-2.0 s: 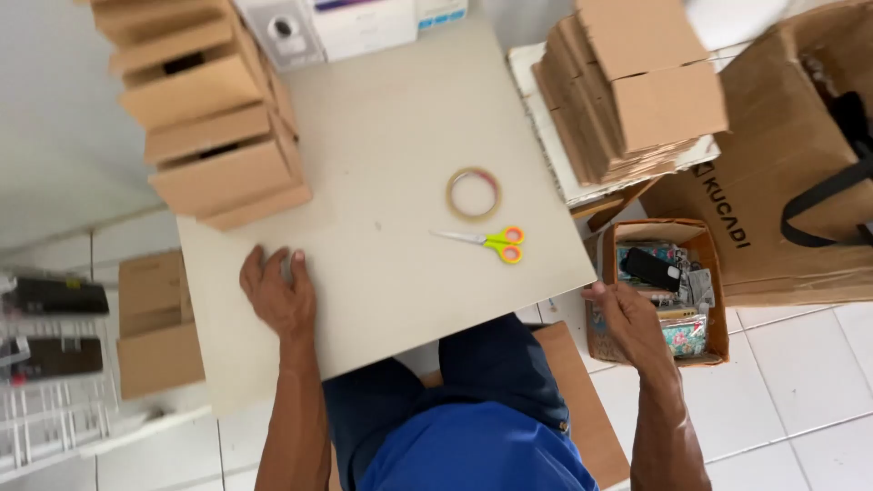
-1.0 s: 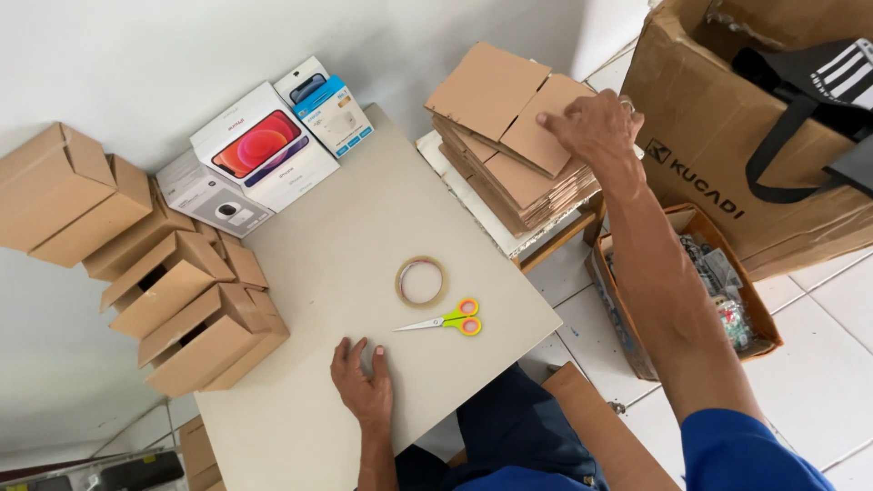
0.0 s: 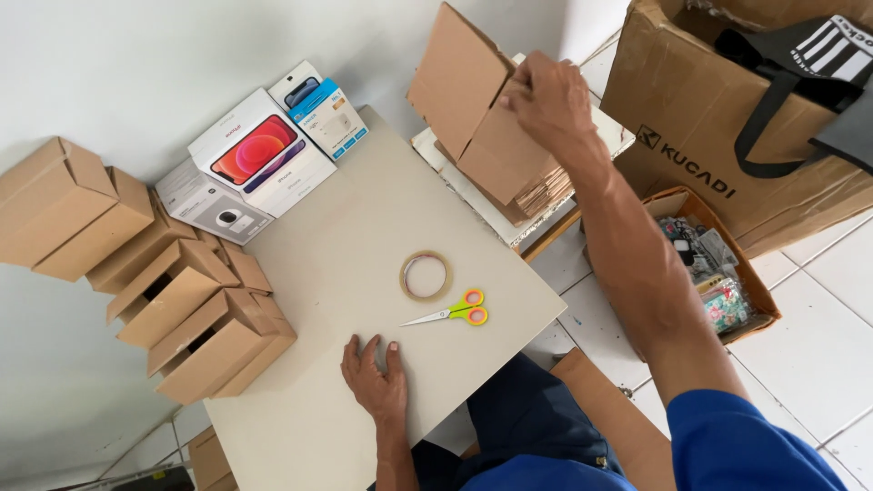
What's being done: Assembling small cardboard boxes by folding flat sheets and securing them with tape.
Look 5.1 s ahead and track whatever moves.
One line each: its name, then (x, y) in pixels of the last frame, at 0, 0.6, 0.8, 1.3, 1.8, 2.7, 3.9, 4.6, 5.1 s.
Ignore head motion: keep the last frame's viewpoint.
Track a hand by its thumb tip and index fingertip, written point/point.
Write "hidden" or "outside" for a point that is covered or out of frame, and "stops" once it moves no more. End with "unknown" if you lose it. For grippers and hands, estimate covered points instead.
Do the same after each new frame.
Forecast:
small brown cardboard box: (480, 112) (389, 306) (388, 325) (361, 369) (357, 373) (349, 370) (310, 395) (294, 472) (339, 438)
left hand: (391, 346)/(378, 338) (324, 371)/(355, 341) (318, 376)/(350, 349) (335, 378)/(345, 366) (349, 375)/(354, 365) (343, 379)/(349, 364) (351, 399)/(327, 372) (305, 479)/(307, 414) (361, 448)/(328, 397)
right hand: (515, 93)/(517, 92) (393, 354)/(391, 343) (373, 394)/(374, 392) (366, 452)/(371, 444) (368, 471)/(365, 433) (369, 394)/(361, 346) (364, 417)/(331, 381) outside/(384, 392) (394, 441)/(394, 361)

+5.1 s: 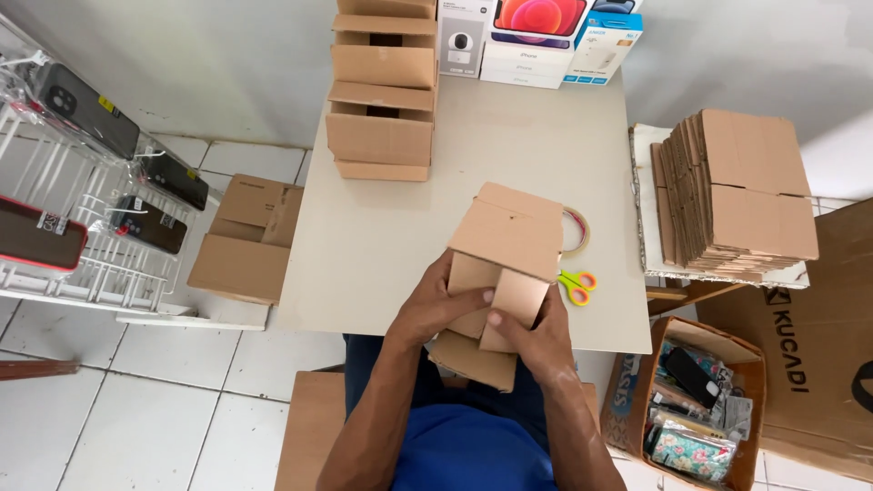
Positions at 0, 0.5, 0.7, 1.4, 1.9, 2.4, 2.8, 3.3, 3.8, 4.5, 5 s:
small brown cardboard box: (499, 280) (501, 283) (496, 278) (490, 220) (464, 237) (477, 248) (472, 243) (484, 256) (496, 288) (474, 243) (474, 243)
left hand: (497, 302)/(491, 243) (505, 289)/(477, 249) (502, 281)/(468, 246) (438, 236)/(440, 226) (420, 229)/(452, 227) (461, 257)/(446, 232) (467, 244)/(433, 226) (477, 268)/(436, 223) (477, 285)/(471, 231) (471, 247)/(424, 222) (466, 243)/(422, 226)
right hand: (492, 320)/(529, 266) (497, 290)/(518, 266) (486, 284)/(506, 263) (516, 232)/(511, 223) (517, 256)/(493, 241) (518, 261)/(493, 247) (499, 258)/(486, 251) (508, 281)/(491, 257) (554, 265)/(488, 242) (484, 266)/(504, 230) (476, 285)/(518, 227)

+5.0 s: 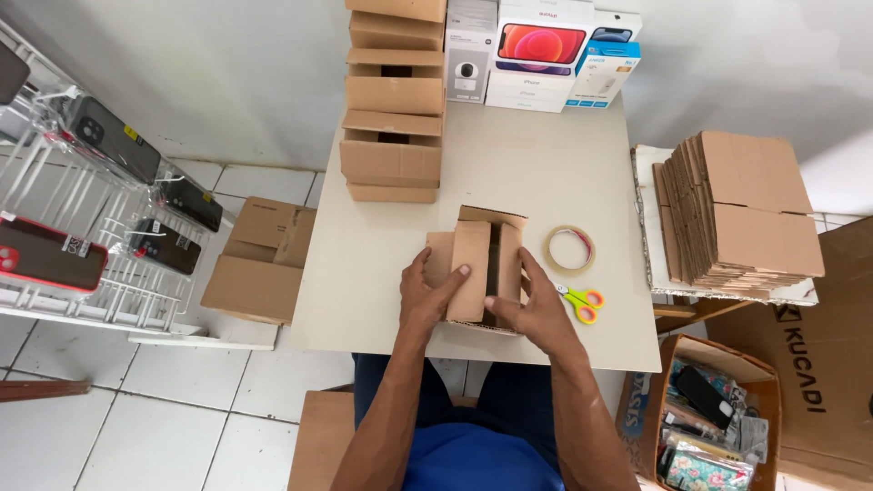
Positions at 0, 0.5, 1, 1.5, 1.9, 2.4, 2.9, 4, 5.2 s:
small brown cardboard box: (480, 267) (491, 253) (481, 283) (469, 270) (527, 328) (523, 340) (468, 348) hidden (468, 290)
left hand: (472, 268)/(429, 250) (462, 309)/(465, 277) (451, 373)/(468, 319) (440, 317)/(451, 273) (467, 367)/(490, 326) (406, 361)/(463, 336) (403, 365)/(428, 336) unknown
right hand: (483, 309)/(523, 251) (556, 283)/(562, 251) (551, 317)/(532, 287) (532, 320)/(526, 281) (576, 343)/(583, 257) (598, 322)/(590, 293) (513, 343)/(512, 318) unknown

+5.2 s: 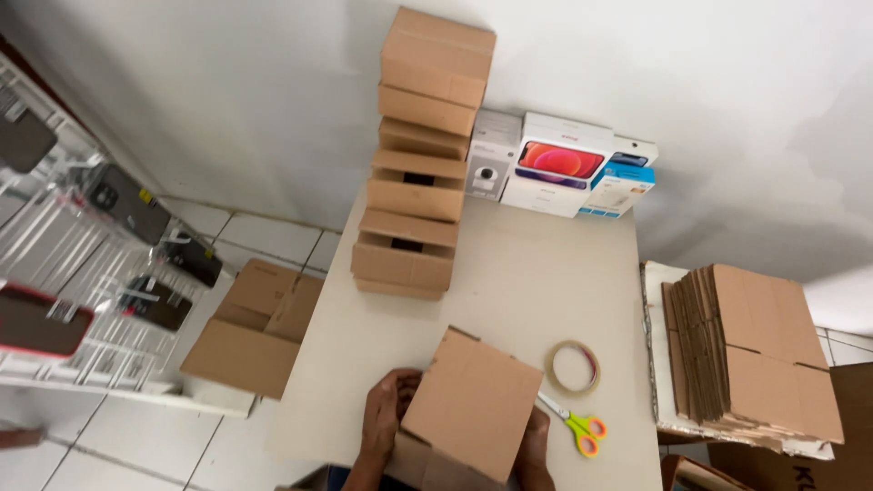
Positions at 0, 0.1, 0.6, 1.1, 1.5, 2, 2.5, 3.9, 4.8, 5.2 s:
right hand: (491, 478)/(493, 490) (495, 471)/(498, 484) (524, 393)/(513, 402) (523, 400)/(513, 411) (519, 398)/(512, 408) (512, 396)/(509, 405) (504, 399)/(503, 409) (523, 402)/(514, 399) stops

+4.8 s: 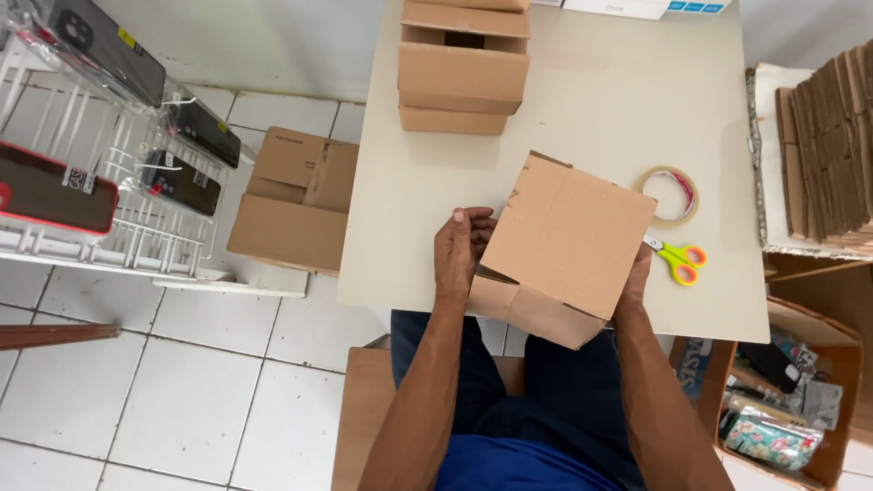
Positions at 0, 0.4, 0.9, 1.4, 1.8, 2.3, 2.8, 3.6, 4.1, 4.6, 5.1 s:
small brown cardboard box: (565, 245) (561, 245) (564, 242) (550, 244) (578, 212) (625, 198) (617, 195) (623, 187) (618, 191) (609, 185) (597, 179)
left hand: (454, 210)/(488, 211) (453, 209)/(489, 211) (461, 216)/(510, 219) (507, 239)/(512, 230) (523, 222)/(532, 209) (656, 160)/(592, 139) (644, 167)/(565, 139) (589, 188)/(602, 98) (580, 178)/(581, 99) (585, 176)/(585, 93) (573, 170)/(588, 149)
right hand: (610, 239)/(596, 239) (609, 242)/(594, 244) (617, 238)/(600, 243) (689, 223)/(634, 193) (660, 229)/(643, 198) (661, 218)/(676, 183) (642, 211)/(649, 167) (670, 170)/(642, 159) (614, 237)/(635, 160) (610, 197)/(666, 141) (629, 190)/(660, 159)

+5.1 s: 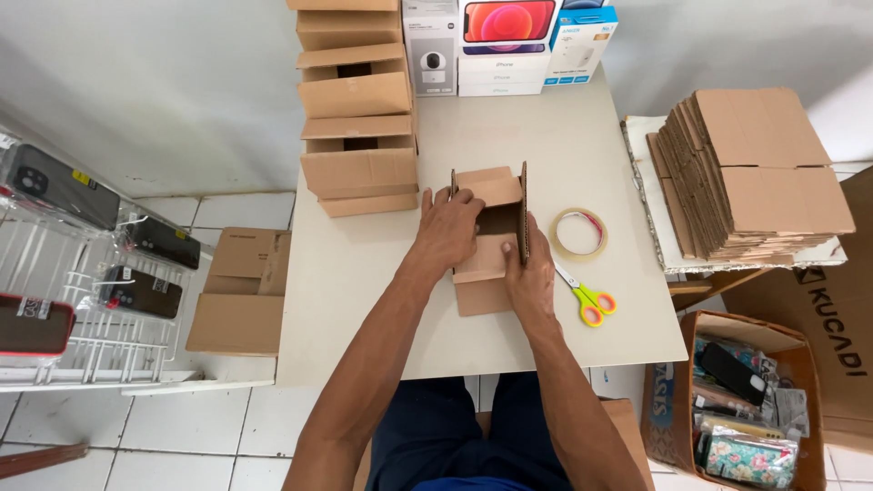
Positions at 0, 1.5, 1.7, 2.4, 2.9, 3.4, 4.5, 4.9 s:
small brown cardboard box: (488, 235) (492, 229) (484, 242) (488, 260) (475, 276) (481, 268) (475, 279) (486, 287)
left hand: (471, 229)/(481, 209) (509, 220)/(454, 195) (455, 231)/(454, 198) (441, 260)/(458, 238) (440, 302)/(444, 269) (429, 249)/(462, 252) (446, 269)/(472, 271) (436, 263)/(468, 260)
right hand: (509, 241)/(529, 211) (474, 290)/(497, 244) (464, 310)/(482, 266) (448, 326)/(438, 290) (396, 372)/(410, 312) (499, 330)/(482, 309) (416, 327)/(502, 244) (446, 338)/(522, 244)

